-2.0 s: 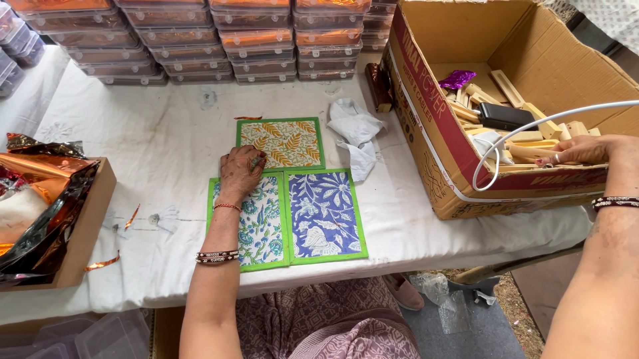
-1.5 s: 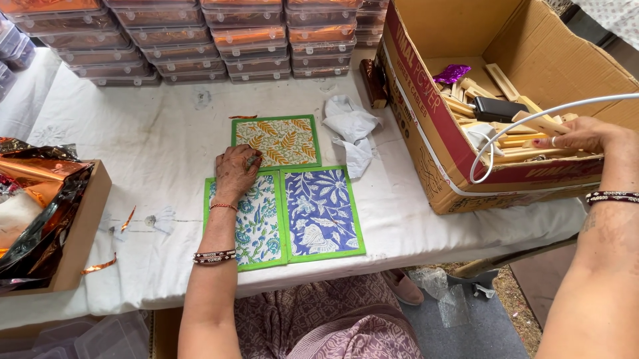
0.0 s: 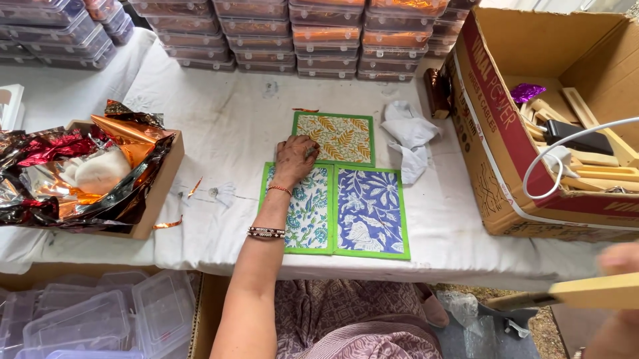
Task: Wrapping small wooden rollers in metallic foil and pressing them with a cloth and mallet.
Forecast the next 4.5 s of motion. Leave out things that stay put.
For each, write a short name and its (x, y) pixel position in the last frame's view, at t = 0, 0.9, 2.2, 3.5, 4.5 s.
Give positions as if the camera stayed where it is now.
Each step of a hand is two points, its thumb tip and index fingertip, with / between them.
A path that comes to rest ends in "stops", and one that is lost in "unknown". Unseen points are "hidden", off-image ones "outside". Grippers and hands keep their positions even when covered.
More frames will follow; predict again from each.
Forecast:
grooved wooden block: hidden (353, 121) (330, 146) (333, 149) (345, 153)
grooved wooden block: hidden (338, 162) (328, 153) (335, 156) (348, 160)
left hand: (317, 153)/(317, 147) (305, 150)/(314, 131) (310, 150)/(315, 121) (327, 153)/(323, 136) (334, 165)/(332, 147)

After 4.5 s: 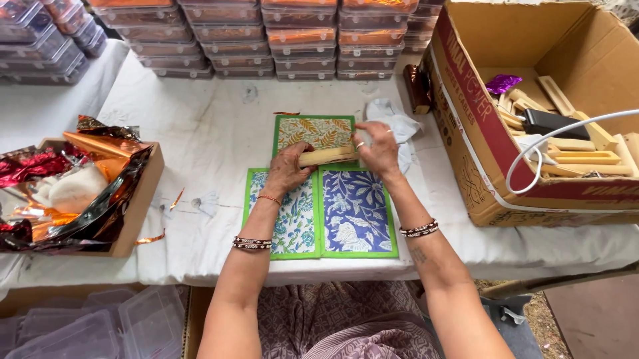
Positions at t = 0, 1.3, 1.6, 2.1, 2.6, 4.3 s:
grooved wooden block: (326, 156) (299, 130) (298, 131) (330, 166) (324, 166) (324, 166)
grooved wooden block: (329, 163) (323, 163) (335, 140) (337, 135) (313, 143) (317, 152)
left hand: (316, 169)/(312, 151) (294, 141)/(281, 123) (292, 141)/(277, 123) (324, 165)/(302, 121) (286, 136)/(286, 131) (297, 148)/(296, 142)
right hand: (356, 133)/(358, 126) (335, 169)/(336, 143) (347, 157)/(346, 143) (351, 146)/(355, 129) (333, 176)/(339, 135) (602, 145)/(609, 166)

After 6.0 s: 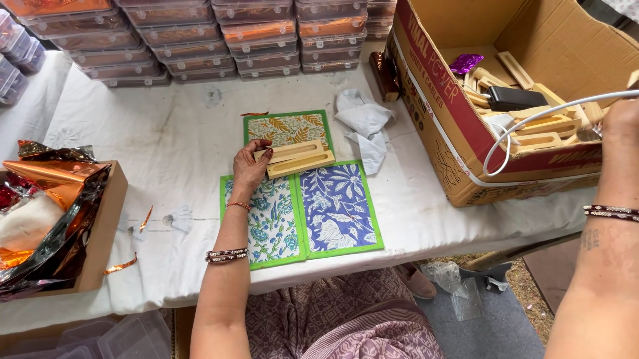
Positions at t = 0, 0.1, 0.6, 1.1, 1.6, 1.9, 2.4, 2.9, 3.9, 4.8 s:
pale wooden block: hidden hidden hidden hidden hidden hidden (545, 87) (456, 106) (280, 143) (283, 140)
crumpled beige wrapper: hidden hidden hidden hidden hidden hidden (564, 127) (519, 131) stops
left hand: (271, 150)/(269, 143) (271, 151)/(269, 144) (270, 151)/(268, 144) (269, 152)/(267, 145) (269, 152)/(267, 145) (269, 153)/(267, 146) (270, 152)/(269, 144) (264, 143)/(264, 137) (267, 138)/(263, 137) (256, 139)/(264, 131)
right hand: (583, 139)/(596, 135) (563, 137)/(576, 133) (548, 156)/(539, 149) (544, 153)/(542, 145) (543, 158)/(528, 144) (546, 155)/(545, 151) (566, 102)/(567, 98) (582, 129)/(584, 121) (297, 149)/(292, 137) (312, 143)/(299, 131)

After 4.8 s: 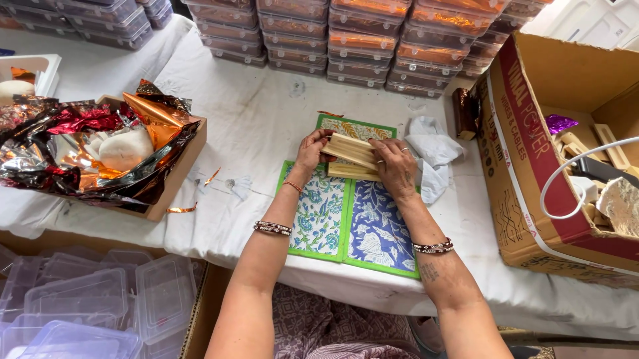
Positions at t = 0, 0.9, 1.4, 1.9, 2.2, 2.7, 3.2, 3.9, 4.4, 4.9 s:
left hand: (327, 138)/(336, 132) (333, 144)/(335, 135) (349, 158)/(345, 141) (344, 158)/(344, 145) (345, 158)/(344, 146) (347, 155)/(347, 140) (344, 157)/(345, 145) (341, 150)/(339, 142) (338, 140)/(334, 135) (171, 129)/(169, 124)
right hand: (380, 155)/(372, 141) (359, 166)/(364, 144) (371, 159)/(367, 143) (370, 154)/(375, 139) (363, 159)/(368, 139) (376, 157)/(374, 142) (361, 163)/(365, 144) (357, 171)/(360, 147) (358, 168)/(361, 148) (361, 168)/(362, 148)

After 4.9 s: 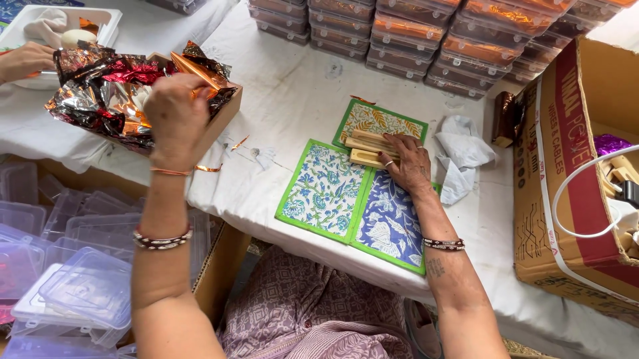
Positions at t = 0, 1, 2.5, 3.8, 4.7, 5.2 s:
grooved wooden block: (371, 160) (371, 160) (371, 160) (371, 160) (395, 144) (404, 141)
pale wooden block: (374, 139) (374, 139) (374, 139) (374, 139) (395, 127) (408, 125)
brown and silver foil sheet: (82, 63) (82, 63) (89, 69) (338, 75) (366, 85) (372, 100)
left hand: (204, 91)/(203, 86) (185, 112)/(178, 112) (99, 94)/(82, 84) (323, 76)/(323, 77) (363, 111)/(358, 108) (365, 131)/(366, 125)
right hand: (381, 155)/(386, 135) (383, 156)/(388, 136) (386, 156)/(392, 138) (379, 160)/(391, 135) (391, 155)/(412, 132) (400, 152)/(426, 130)

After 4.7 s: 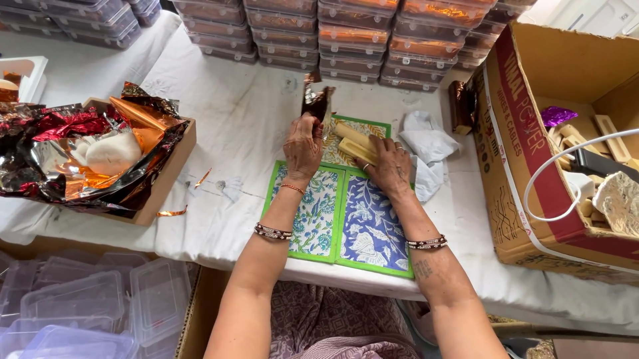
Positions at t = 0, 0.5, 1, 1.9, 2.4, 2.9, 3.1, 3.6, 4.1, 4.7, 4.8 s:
grooved wooden block: (357, 152) (366, 148) (351, 162) (422, 125) (463, 157) stops
pale wooden block: (354, 135) (367, 131) (347, 148) (345, 133) (353, 145) (356, 135) (368, 126) (371, 144) (392, 136) stops
brown and silver foil sheet: (316, 102) (326, 114) (328, 119) (320, 114) (331, 120) (319, 113) (329, 115) (332, 119) (349, 132) (347, 149) (349, 151)
left hand: (320, 125)/(315, 123) (326, 143)/(326, 136) (340, 152)/(334, 135) (332, 146)/(327, 132) (337, 153)/(339, 139) (314, 137)/(318, 129) (320, 124)/(321, 120) (311, 122)/(318, 109) (318, 128)/(324, 114) (315, 126)/(308, 102) (327, 131)/(324, 107)
right hand: (356, 162)/(372, 137) (364, 159)/(385, 132) (349, 173)/(352, 147) (420, 139)/(433, 133) (392, 135)/(405, 121) (378, 153)/(380, 135) (391, 146)/(395, 129) (370, 147)/(380, 125) (374, 146)/(372, 147) (391, 145)/(383, 140) (385, 150)/(378, 140)

